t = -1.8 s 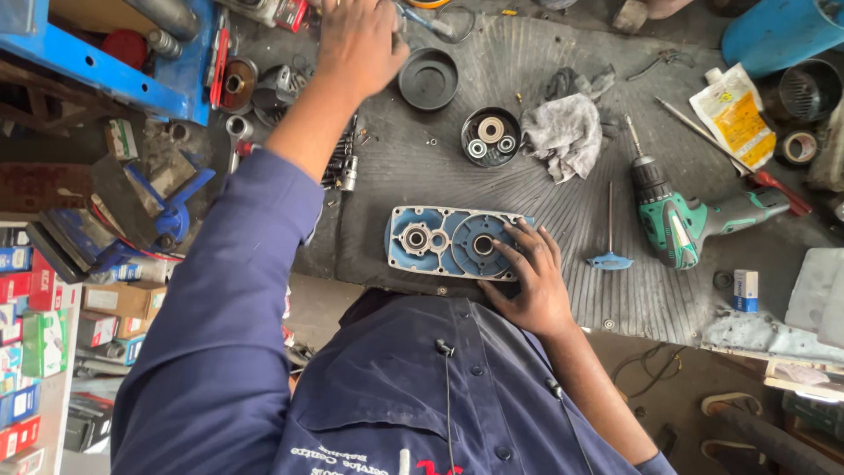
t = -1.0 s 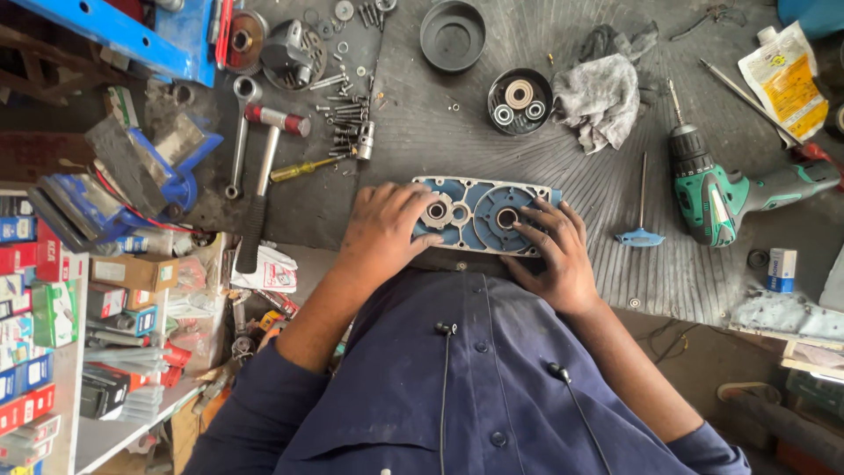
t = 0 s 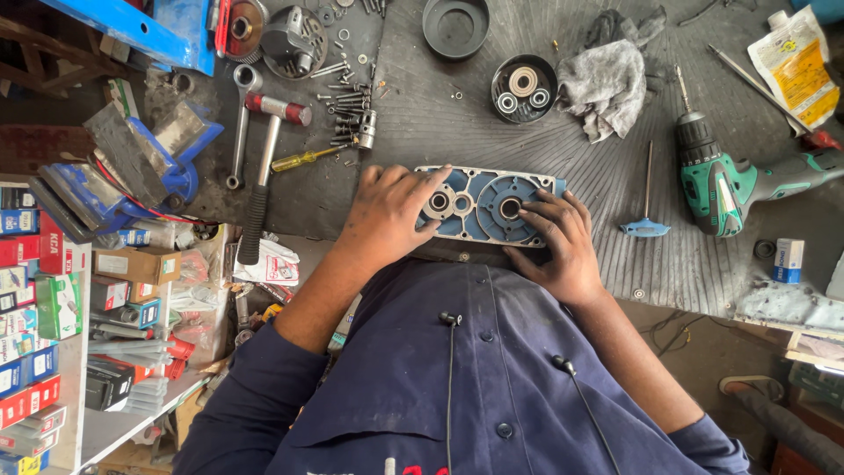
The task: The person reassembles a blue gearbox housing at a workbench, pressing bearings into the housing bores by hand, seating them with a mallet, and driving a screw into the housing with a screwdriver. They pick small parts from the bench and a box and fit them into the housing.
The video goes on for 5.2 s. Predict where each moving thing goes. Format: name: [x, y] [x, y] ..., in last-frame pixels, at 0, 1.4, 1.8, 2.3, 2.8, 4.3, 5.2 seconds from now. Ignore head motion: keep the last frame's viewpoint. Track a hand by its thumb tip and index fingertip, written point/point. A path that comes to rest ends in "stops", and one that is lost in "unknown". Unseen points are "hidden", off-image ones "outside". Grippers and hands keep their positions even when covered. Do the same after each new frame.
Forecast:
small metal screw: hidden hidden hidden [465, 172] [452, 189] hidden hidden
left hand: [437, 224]/[448, 165] [340, 83]/[343, 82] [354, 86]/[358, 86] [383, 154]/[379, 141] [421, 208]/[414, 198] [430, 211]/[425, 192] [435, 209]/[424, 200]
right hand: [509, 251]/[522, 211] [384, 75]/[385, 61] [386, 83]/[387, 73] [456, 174]/[462, 162] [457, 195]/[460, 185] [453, 200]/[452, 184] [445, 192]/[462, 191]

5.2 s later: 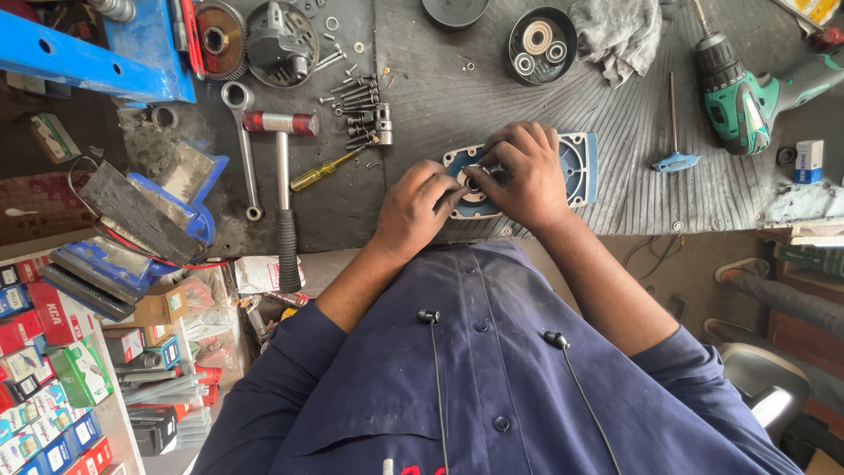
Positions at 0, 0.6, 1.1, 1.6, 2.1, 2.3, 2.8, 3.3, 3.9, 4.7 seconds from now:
small metal screw: hidden hidden hidden hidden hidden hidden [388, 71] [379, 73] [497, 194] [481, 194]
left hand: [466, 191]/[453, 184] [453, 192]/[449, 179] [455, 196]/[451, 182] [464, 194]/[456, 180] [454, 198]/[463, 183] [470, 194]/[465, 178] [461, 191]/[466, 184] [468, 191]/[460, 180] [460, 192]/[460, 179] [451, 185]/[462, 169]
right hand: [471, 171]/[490, 167] [479, 179]/[477, 164] [479, 182]/[484, 160] [484, 177]/[483, 159] [432, 115]/[431, 96] [368, 84]/[368, 68] [387, 83]/[379, 68] [386, 76]/[378, 66] [500, 205]/[505, 191] [491, 203]/[486, 193]

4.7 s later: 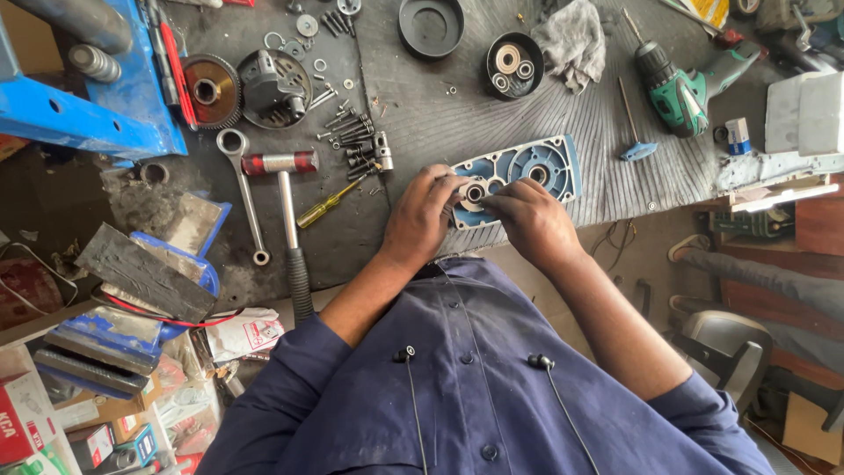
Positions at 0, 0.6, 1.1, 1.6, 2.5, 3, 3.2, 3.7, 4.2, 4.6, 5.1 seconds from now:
blue gearbox housing plate: [509, 182] [515, 181] [515, 180] [514, 180] [512, 179] [512, 181] [512, 181] [526, 170] [550, 180] [556, 190] [556, 189]
blue T-handle hex screwdriver: [634, 135] [634, 135] [634, 135] [634, 135] [634, 135] [634, 135] [632, 157] [624, 215] [539, 263] [518, 271] [516, 265]
left hand: [454, 197]/[464, 180] [466, 202]/[457, 190] [461, 200]/[450, 188] [461, 198]/[452, 190] [453, 201]/[456, 189] [457, 202]/[454, 191] [466, 211]/[461, 174] [478, 223]/[476, 134] [487, 204]/[506, 172] [514, 226]/[506, 182] [515, 225]/[504, 181]
right hand: [491, 210]/[485, 201] [474, 220]/[500, 212] [482, 213]/[486, 202] [478, 215]/[480, 202] [489, 211]/[506, 185] [622, 182]/[636, 140] [632, 183]/[632, 157] [608, 223]/[616, 212] [531, 284]/[530, 272] [514, 293]/[509, 275] [511, 288]/[507, 264]

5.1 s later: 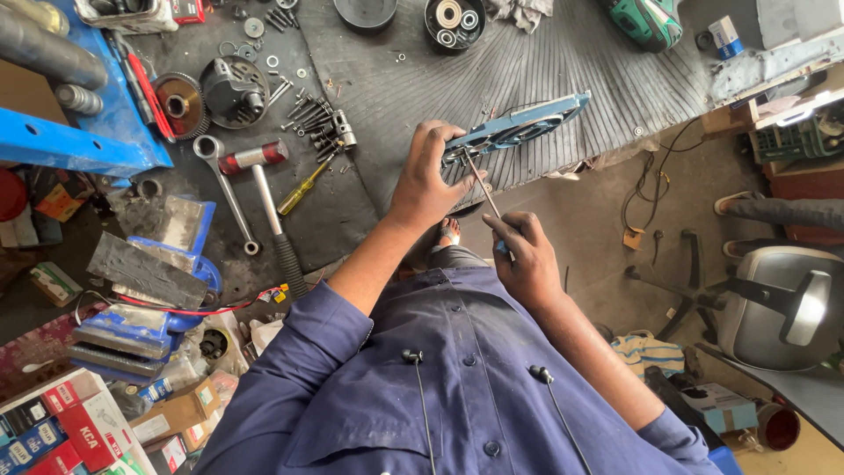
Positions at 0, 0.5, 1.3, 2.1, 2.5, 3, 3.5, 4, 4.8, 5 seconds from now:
blue T-handle hex screwdriver: [493, 215] [491, 215] [490, 219] [496, 222] [500, 230] [501, 225] [503, 224] [512, 229] [508, 227] [504, 226]
left hand: [485, 176]/[460, 131] [474, 170]/[460, 131] [478, 197]/[475, 184] [473, 175]/[470, 143] [470, 180]/[468, 157] [476, 180]/[467, 160] [470, 172]/[457, 156] [475, 177]/[498, 171] [468, 173]/[479, 173] [469, 172]/[476, 173]
right hand: [498, 241]/[487, 217] [497, 241]/[485, 216] [502, 237]/[499, 214] [502, 248]/[510, 237] [524, 224]/[517, 224] [534, 220]/[515, 227] [513, 242]/[508, 222] [524, 254]/[530, 221] [513, 258]/[532, 239] [530, 234]/[507, 240]

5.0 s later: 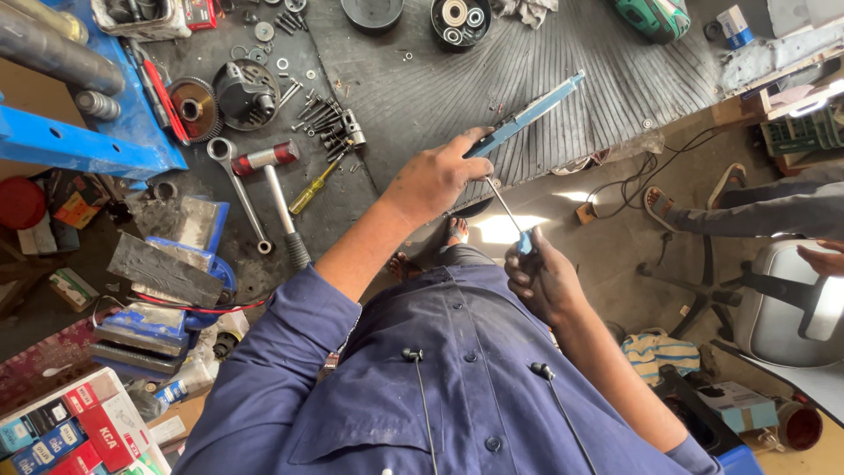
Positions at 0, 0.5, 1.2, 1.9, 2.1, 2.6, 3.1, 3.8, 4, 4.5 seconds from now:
left hand: [477, 169]/[484, 169] [480, 172]/[484, 170] [476, 169]/[483, 168] [470, 171]/[484, 168] [474, 169]/[485, 167] [476, 171]/[483, 168] [478, 172]/[482, 169] [477, 174]/[482, 165] [472, 170]/[483, 164] [474, 171]/[500, 123]
right hand: [539, 230]/[516, 236] [533, 237]/[525, 229] [532, 228]/[516, 241] [512, 256]/[535, 233] [533, 231]/[510, 242] [531, 245]/[530, 237] [521, 242]/[531, 238] [513, 254]/[541, 227] [519, 232]/[513, 244] [531, 224]/[514, 248]

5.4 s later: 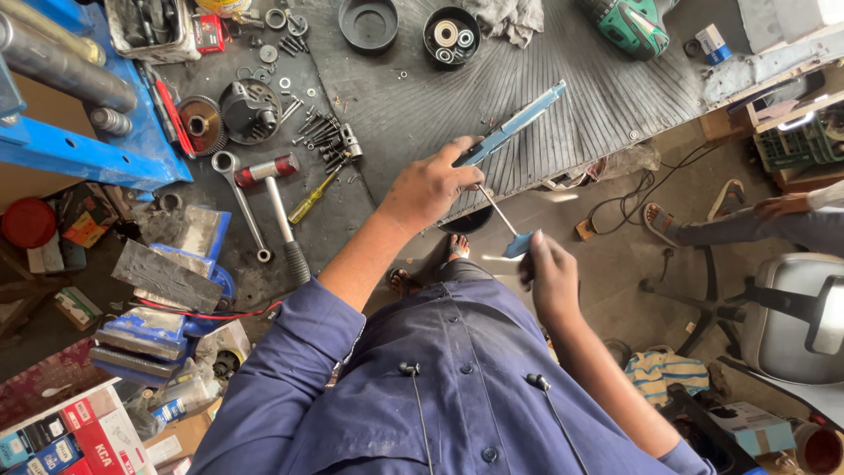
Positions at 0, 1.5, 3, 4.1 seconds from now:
blue T-handle hex screwdriver: [506, 226] [507, 220] [516, 207] [508, 206]
left hand: [469, 181]/[475, 175] [463, 179]/[473, 172] [465, 178]/[472, 167] [473, 181]/[484, 146]
right hand: [522, 238]/[519, 245] [512, 251]/[526, 225] [541, 215]/[524, 212] [540, 205]/[530, 229]

